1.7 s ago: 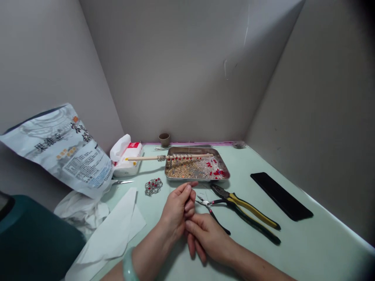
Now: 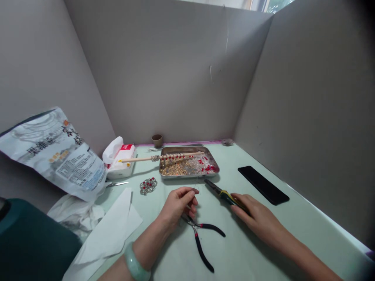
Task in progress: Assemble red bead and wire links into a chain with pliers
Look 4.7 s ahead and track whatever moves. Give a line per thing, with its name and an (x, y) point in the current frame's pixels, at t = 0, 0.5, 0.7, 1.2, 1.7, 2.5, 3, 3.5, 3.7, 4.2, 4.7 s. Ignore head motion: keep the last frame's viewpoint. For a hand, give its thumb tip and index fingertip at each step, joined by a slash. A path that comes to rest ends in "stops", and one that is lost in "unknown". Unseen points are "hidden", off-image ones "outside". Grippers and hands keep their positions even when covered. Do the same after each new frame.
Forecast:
large green and yellow pliers: (229, 199) (228, 211) (224, 212) (219, 210) (217, 211) (215, 211) (215, 211) (216, 212) (216, 213) (219, 214) (223, 221)
thin wire with red bead: (197, 192) (195, 192) (196, 194) (195, 195) (198, 198) (198, 197) (198, 200) (199, 200) (200, 200) (202, 197) (205, 203)
left hand: (197, 191)/(199, 193) (194, 190)/(196, 194) (196, 192)/(197, 197) (196, 194)/(197, 198) (196, 198)/(199, 202) (197, 199)/(199, 203) (197, 200)/(199, 203) (198, 199)/(201, 204) (199, 198)/(202, 204) (202, 199)/(202, 207) (202, 202)/(200, 219)
right hand: (234, 205)/(230, 198) (239, 235)/(223, 218) (240, 236)/(217, 211) (231, 231)/(213, 210) (227, 229)/(221, 229) (226, 230)/(210, 218) (226, 231)/(207, 210) (227, 236)/(207, 210) (227, 239)/(210, 220) (229, 241)/(211, 210) (229, 245)/(215, 212)

